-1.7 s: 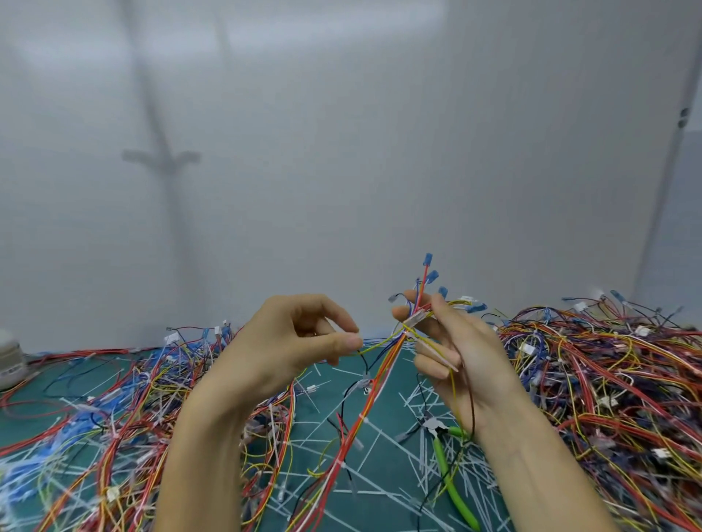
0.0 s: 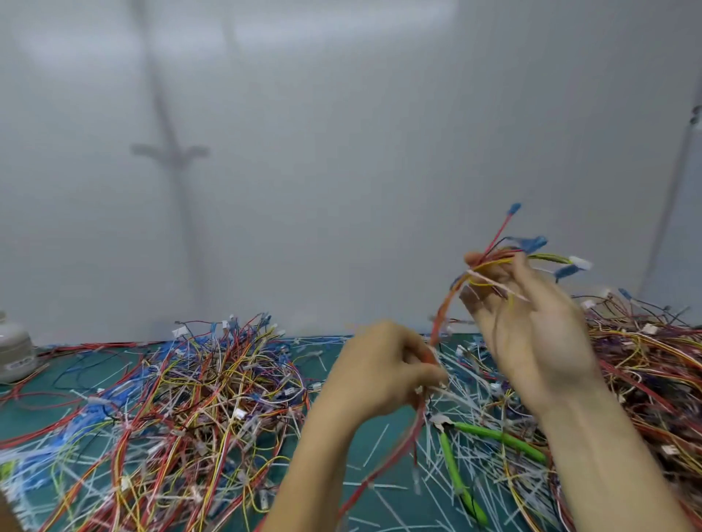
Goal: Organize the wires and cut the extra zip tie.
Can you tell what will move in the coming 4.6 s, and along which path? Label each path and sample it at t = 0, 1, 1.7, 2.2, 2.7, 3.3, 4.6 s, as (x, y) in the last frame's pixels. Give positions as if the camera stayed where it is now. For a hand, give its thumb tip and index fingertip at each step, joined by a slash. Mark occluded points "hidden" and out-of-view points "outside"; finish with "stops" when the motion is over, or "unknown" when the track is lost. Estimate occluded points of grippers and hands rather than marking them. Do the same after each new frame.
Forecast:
multicolored wire harness: (441, 318) (470, 326) (502, 326) (445, 321) (511, 303) (488, 304) (402, 334)
single yellow wire: hidden (373, 388) (373, 388) (384, 396) (306, 333) hidden hidden
left hand: (442, 377)/(435, 379) (350, 306)/(361, 317) (292, 352)/(293, 361) (356, 366)/(374, 354) (282, 328)/(303, 331) (245, 334)/(250, 328) (404, 319)/(403, 264)
right hand: (512, 256)/(485, 254) (455, 277)/(438, 271) (483, 266)/(469, 255) (419, 292)/(412, 274) (494, 263)/(488, 241) (470, 267)/(462, 250) (400, 302)/(404, 295)

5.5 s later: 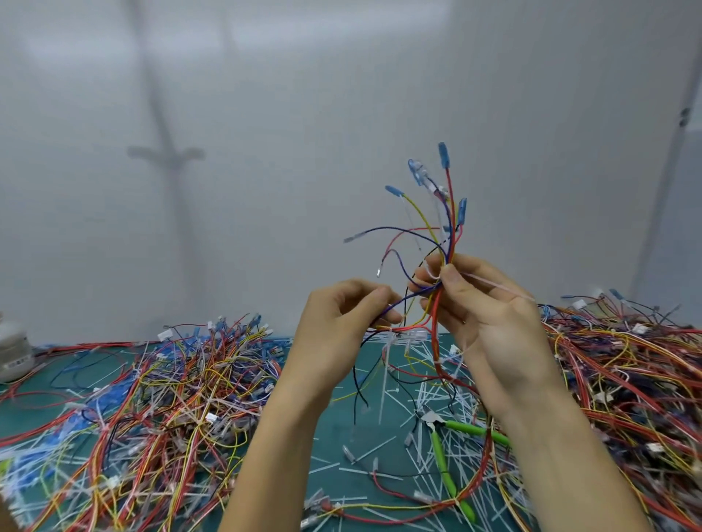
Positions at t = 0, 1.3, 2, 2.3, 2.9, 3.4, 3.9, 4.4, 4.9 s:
multicolored wire harness: (435, 313) (379, 315) (406, 303) (409, 302) (416, 286) (429, 294) (398, 311) (356, 325) (365, 322)
left hand: (386, 290)/(399, 297) (350, 260)/(352, 248) (382, 302)/(379, 270) (365, 286)/(362, 258) (357, 274)/(381, 279) (415, 325)/(424, 319) (397, 303)/(395, 291) (327, 281)/(327, 269) (358, 281)/(341, 271)
right hand: (447, 270)/(428, 260) (384, 332)/(373, 335) (397, 295)/(389, 286) (405, 303)/(395, 293) (408, 285)/(402, 271) (425, 284)/(417, 273) (414, 288)/(393, 283) (366, 345)/(355, 342) (368, 333)/(358, 320)

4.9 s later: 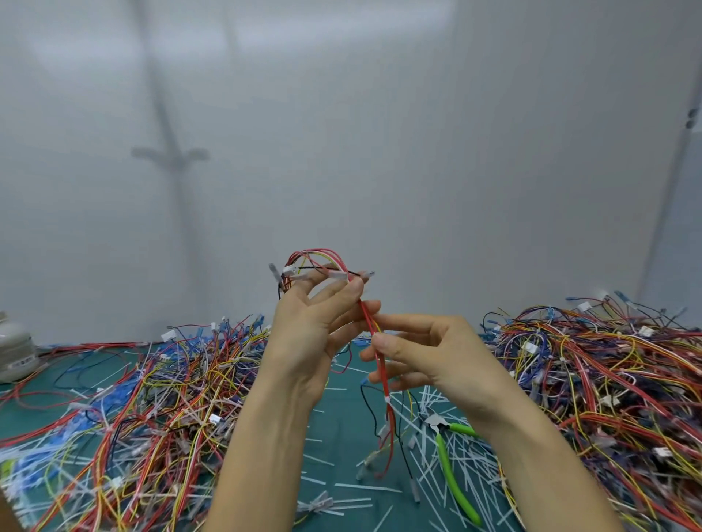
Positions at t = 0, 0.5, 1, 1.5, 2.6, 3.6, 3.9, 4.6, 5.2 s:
multicolored wire harness: (370, 324) (372, 335) (365, 338) (412, 323) (392, 334) (409, 329) (415, 319) (415, 321) (378, 317)
left hand: (363, 282)/(345, 272) (382, 309)/(378, 274) (376, 318)/(376, 288) (416, 366)/(420, 366) (383, 289)/(400, 301) (391, 297)/(391, 313) (396, 279)/(387, 307) (400, 274)/(424, 256) (357, 271)/(362, 276)
right hand: (373, 335)/(362, 322) (393, 367)/(394, 376) (393, 328)/(396, 330) (415, 277)/(387, 294) (420, 296)/(410, 287) (411, 288)/(412, 301) (422, 275)/(423, 283) (419, 272)/(413, 277) (471, 285)/(459, 286)

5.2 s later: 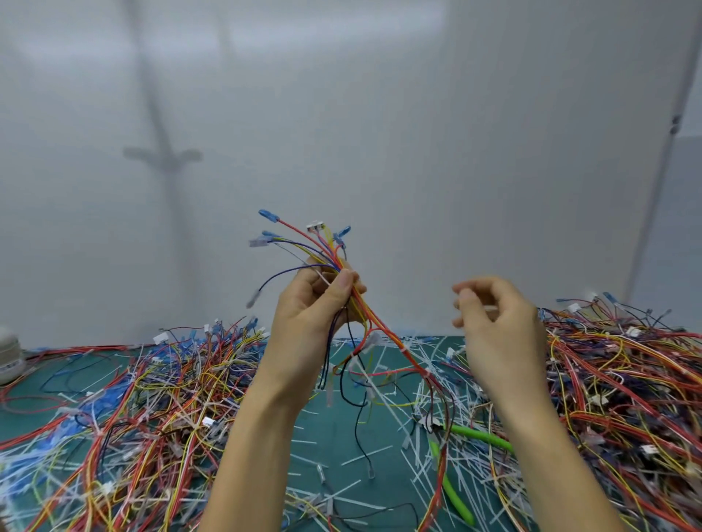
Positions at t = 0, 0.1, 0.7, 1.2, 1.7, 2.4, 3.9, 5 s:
multicolored wire harness: (373, 318) (359, 323) (345, 340) (372, 345) (372, 339) (377, 329) (382, 333) (387, 330)
green-handled cutters: (448, 448) (448, 448) (435, 452) (461, 289) (476, 292) (425, 339) (423, 341) (448, 329)
left hand: (352, 273)/(357, 277) (336, 274)/(342, 279) (336, 270)/(346, 282) (361, 300)/(369, 301) (360, 301)/(366, 295) (361, 297)/(378, 289) (367, 299)/(384, 290) (354, 297)/(372, 294)
right hand: (464, 287)/(452, 287) (457, 336)/(443, 337) (442, 404)/(438, 403) (467, 271)/(457, 288) (422, 289)/(459, 295) (384, 316)/(403, 361) (386, 315)/(407, 366) (395, 327)/(404, 327)

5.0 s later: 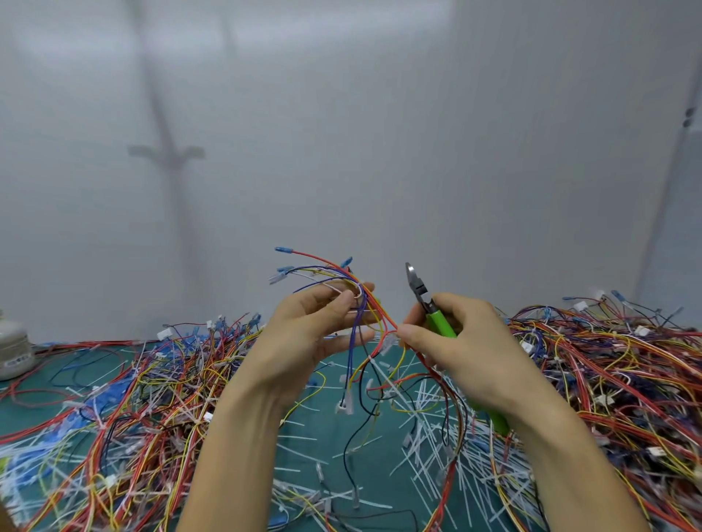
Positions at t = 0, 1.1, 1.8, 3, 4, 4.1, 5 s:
multicolored wire harness: (386, 327) (366, 299) (372, 284) (378, 283) (382, 313) (382, 313) (375, 312)
green-handled cutters: (442, 327) (404, 353) (408, 365) (416, 360) (432, 325) (433, 326) (396, 320)
left hand: (353, 294)/(371, 291) (349, 296)/(338, 284) (363, 289)/(346, 276) (372, 288)/(355, 275) (367, 295)/(361, 279) (370, 296)/(362, 278) (360, 297)/(346, 267)
right hand: (395, 325)/(403, 324) (375, 307)/(378, 358) (382, 305)/(378, 360) (389, 299)/(390, 356) (389, 313)/(393, 319) (389, 315)/(397, 328) (393, 312)/(404, 346)

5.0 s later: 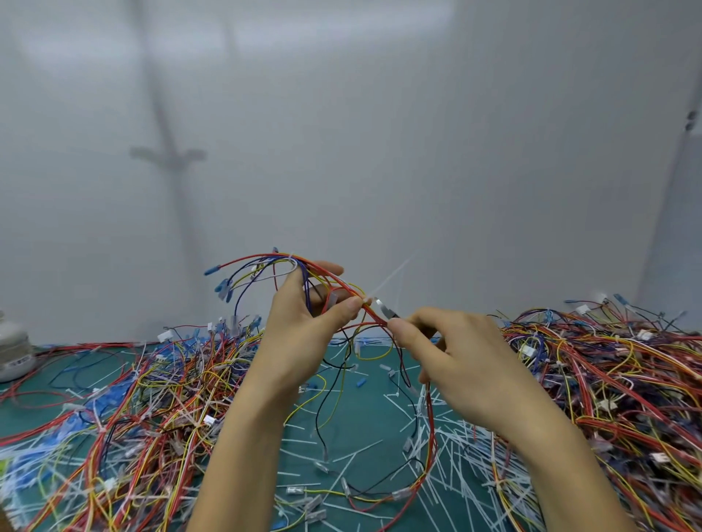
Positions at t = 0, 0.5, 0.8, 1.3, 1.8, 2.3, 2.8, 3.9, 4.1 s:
multicolored wire harness: (375, 316) (373, 319) (372, 318) (381, 317) (377, 330) (412, 307) (416, 301) (368, 304) (366, 304)
green-handled cutters: (397, 324) (394, 327) (393, 326) (441, 316) (434, 337) (472, 318) (475, 312) (397, 309) (389, 311)
left hand: (360, 301)/(347, 270) (364, 306)/(353, 275) (363, 306)/(352, 277) (367, 295)/(346, 270) (352, 281)/(346, 265) (333, 291)/(345, 285) (400, 342)/(390, 295) (366, 285)/(343, 259) (366, 282)/(344, 260)
right hand: (393, 316)/(405, 350) (386, 320)/(399, 350) (387, 319)/(399, 351) (404, 292)/(417, 314) (379, 338)/(397, 325) (419, 307)/(445, 295) (423, 295)/(453, 287) (398, 301)/(401, 346) (392, 306)/(396, 349)

